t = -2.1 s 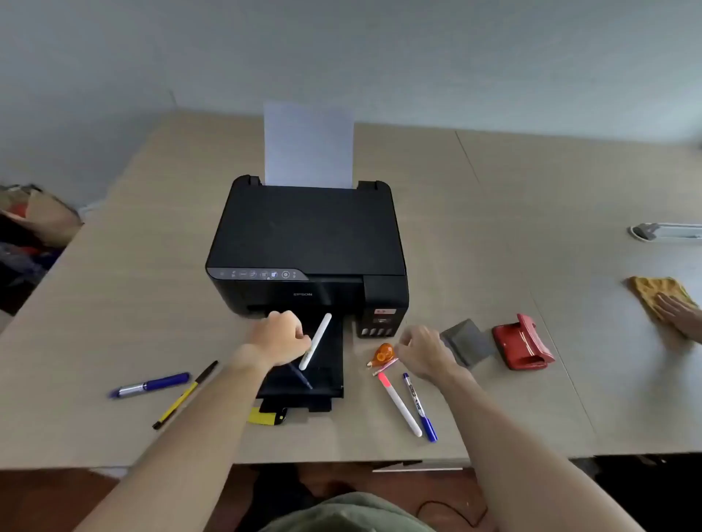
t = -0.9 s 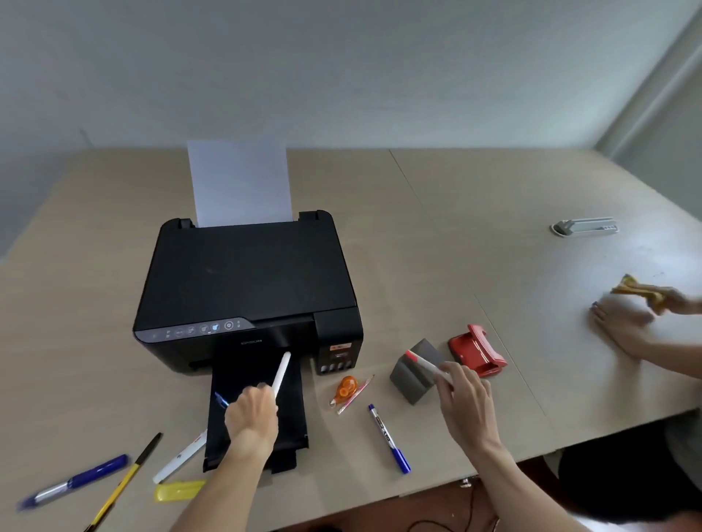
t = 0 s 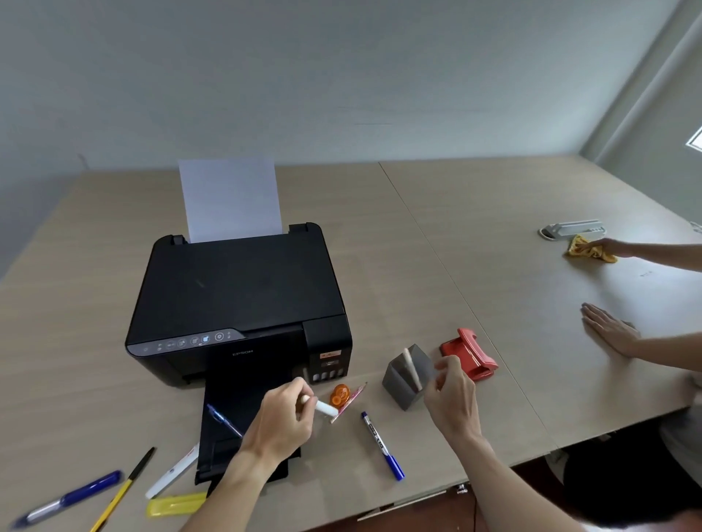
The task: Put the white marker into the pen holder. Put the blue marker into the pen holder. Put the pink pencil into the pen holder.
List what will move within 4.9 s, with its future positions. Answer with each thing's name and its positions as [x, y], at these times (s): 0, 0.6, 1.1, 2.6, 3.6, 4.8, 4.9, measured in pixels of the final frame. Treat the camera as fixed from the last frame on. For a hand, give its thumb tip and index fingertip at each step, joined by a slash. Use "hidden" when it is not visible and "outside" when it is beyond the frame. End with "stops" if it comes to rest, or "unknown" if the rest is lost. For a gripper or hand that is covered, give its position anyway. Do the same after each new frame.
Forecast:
white marker: [319, 406] [389, 365] [400, 369] stops
blue-capped whiteboard marker: [383, 445] [385, 446] [447, 455] [434, 371] stops
orange correction tape: [340, 395] [340, 395] [340, 395] [340, 395] [333, 394] [410, 367] [413, 368]
pink pencil: [350, 403] [350, 403] [350, 403] [350, 403] [369, 453] [414, 381] [414, 381]
left hand: [313, 398]/[311, 407] [390, 357]/[394, 363] [401, 357]/[405, 353] [320, 425]/[326, 421] [327, 415]/[340, 399] [393, 362]/[412, 352] [400, 361]/[418, 349]
right hand: [438, 380]/[435, 370] [395, 466]/[407, 463] [473, 460]/[465, 452] [394, 449]/[382, 438] [383, 456]/[387, 470] [459, 420]/[449, 416] [465, 432]/[454, 428]

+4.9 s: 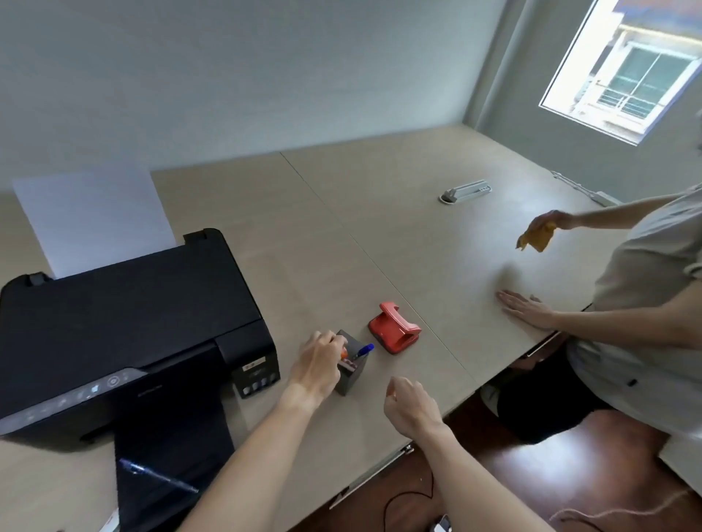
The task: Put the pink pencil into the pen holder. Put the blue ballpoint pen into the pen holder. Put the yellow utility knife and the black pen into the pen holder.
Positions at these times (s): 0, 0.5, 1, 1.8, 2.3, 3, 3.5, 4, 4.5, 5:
blue ballpoint pen: [159, 476] [159, 476] [159, 476] [265, 399] [351, 346] [343, 337] stops
white pen with printed label: [111, 522] [111, 522] [111, 522] [63, 527] [203, 425] [334, 336] [355, 346] stops
left hand: [328, 350]/[343, 334] [278, 397]/[284, 396] outside outside [195, 416]/[200, 425] [332, 322]/[334, 326] [325, 360]/[332, 366] [98, 519]/[113, 527] outside outside
right hand: [398, 400]/[389, 399] [363, 411]/[361, 422] [164, 478]/[189, 469] [294, 401]/[286, 407] [377, 357]/[372, 354] [388, 364]/[388, 371] [393, 388]/[394, 400] [196, 456]/[200, 463] outside outside

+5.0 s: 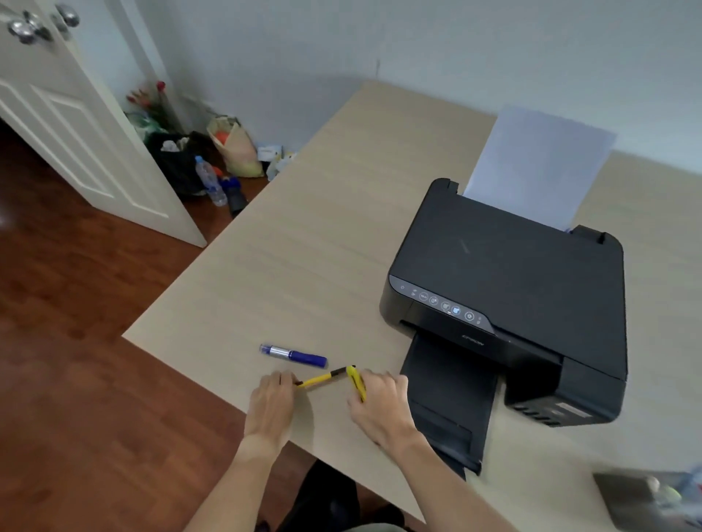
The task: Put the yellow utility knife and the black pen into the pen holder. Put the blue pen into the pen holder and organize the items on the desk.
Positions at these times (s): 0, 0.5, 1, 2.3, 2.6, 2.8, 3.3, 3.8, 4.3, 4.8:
yellow utility knife: [358, 383] [499, 403] outside outside [699, 489] [691, 497] [691, 497] [691, 497] [691, 497] hidden
yellow pen with black cap: [320, 378] [409, 376] [663, 509] hidden hidden outside outside outside hidden hidden
thick blue and silver pen: [294, 355] [294, 355] [294, 355] [294, 355] [289, 352] [290, 351] [364, 350] [617, 456] outside outside
left hand: [280, 409]/[291, 398] [374, 367]/[383, 384] [646, 473]/[648, 486] [401, 389]/[410, 393] [317, 372]/[319, 352] [303, 372]/[308, 353] [365, 357]/[371, 364] [657, 489]/[643, 478] outside outside
right hand: [358, 389]/[359, 395] [508, 401]/[508, 418] outside outside [697, 498]/outside [620, 493]/[629, 496] [544, 455]/[536, 460] outside outside outside

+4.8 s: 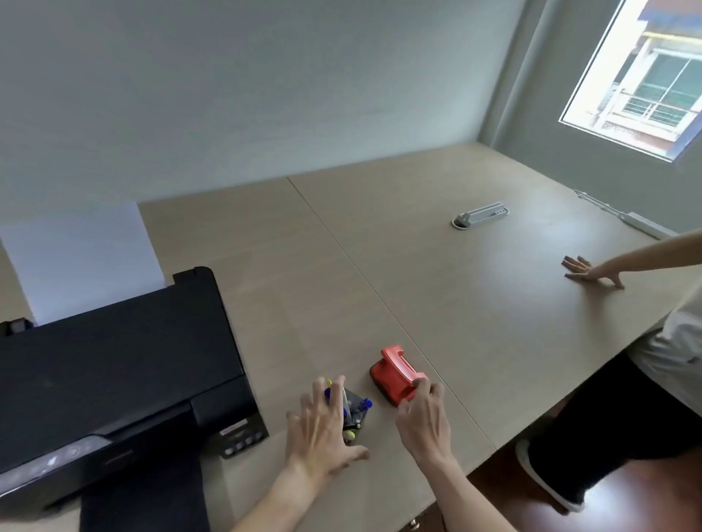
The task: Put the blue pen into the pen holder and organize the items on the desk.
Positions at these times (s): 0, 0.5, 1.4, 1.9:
blue-capped whiteboard marker: [364, 406] [346, 382] [293, 323] [269, 296]
thick blue and silver pen: [335, 398] [318, 362] [264, 284] [257, 269]
gray square pen holder: [351, 416] [335, 388] [275, 317] [267, 307]
red hole punch: [397, 375] [389, 372] [350, 335] [309, 304]
left hand: [370, 454]/[339, 381] [326, 400]/[326, 357] [260, 315]/[267, 290] [251, 295]/[261, 275]
right hand: [410, 402]/[414, 387] [400, 365]/[401, 368] [353, 327]/[353, 315] [322, 296]/[311, 295]

